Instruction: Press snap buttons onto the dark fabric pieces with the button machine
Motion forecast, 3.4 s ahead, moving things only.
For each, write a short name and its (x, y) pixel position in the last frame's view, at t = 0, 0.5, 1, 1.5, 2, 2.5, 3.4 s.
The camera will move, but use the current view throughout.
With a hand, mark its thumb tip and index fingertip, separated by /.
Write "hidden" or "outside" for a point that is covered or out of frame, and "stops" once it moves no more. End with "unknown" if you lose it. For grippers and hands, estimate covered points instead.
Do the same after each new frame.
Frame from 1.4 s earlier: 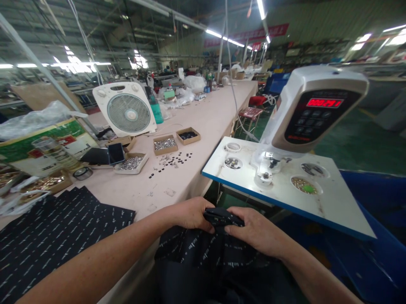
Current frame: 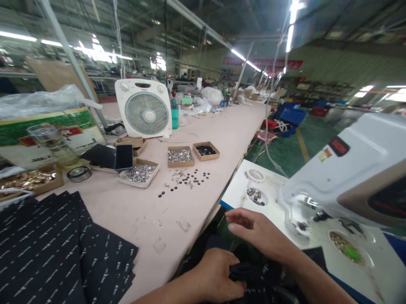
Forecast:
dark fabric piece with white print: (257, 283) outside outside outside outside outside outside
small black snap button: hidden (204, 180) (207, 186) outside outside outside hidden
right hand: (230, 226)/(224, 219) (205, 180)/(204, 182) (210, 187)/(209, 190) outside outside outside outside

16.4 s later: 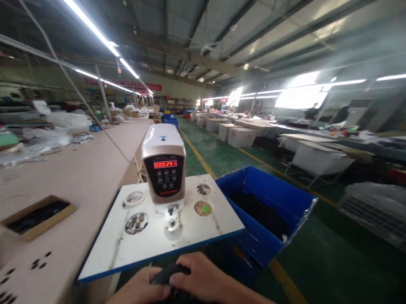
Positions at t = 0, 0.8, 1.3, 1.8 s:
dark fabric piece with white print: (171, 284) (170, 276) (183, 259) (184, 260)
left hand: (173, 290)/(173, 289) (172, 232)/(172, 233) (172, 220)/(168, 225) (171, 219)/(171, 220)
right hand: (176, 278)/(179, 282) (173, 224)/(176, 232) (173, 214)/(175, 216) (173, 213)/(176, 216)

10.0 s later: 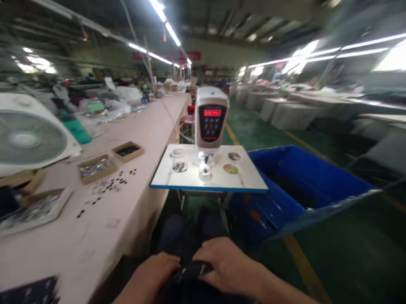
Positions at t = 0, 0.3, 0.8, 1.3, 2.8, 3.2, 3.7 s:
dark fabric piece with white print: (190, 283) (186, 280) (175, 281) (172, 278) (173, 271) (177, 271) (176, 277)
left hand: (165, 282)/(181, 276) (159, 264)/(175, 260) (164, 286)/(164, 270) (158, 273)/(163, 265) (150, 243)/(158, 238) (156, 263)/(169, 229) (156, 258)/(161, 258)
right hand: (198, 277)/(196, 273) (200, 263)/(192, 258) (183, 271)/(183, 263) (176, 264)/(179, 264) (182, 252)/(181, 242) (180, 245)/(178, 250) (177, 255)/(176, 254)

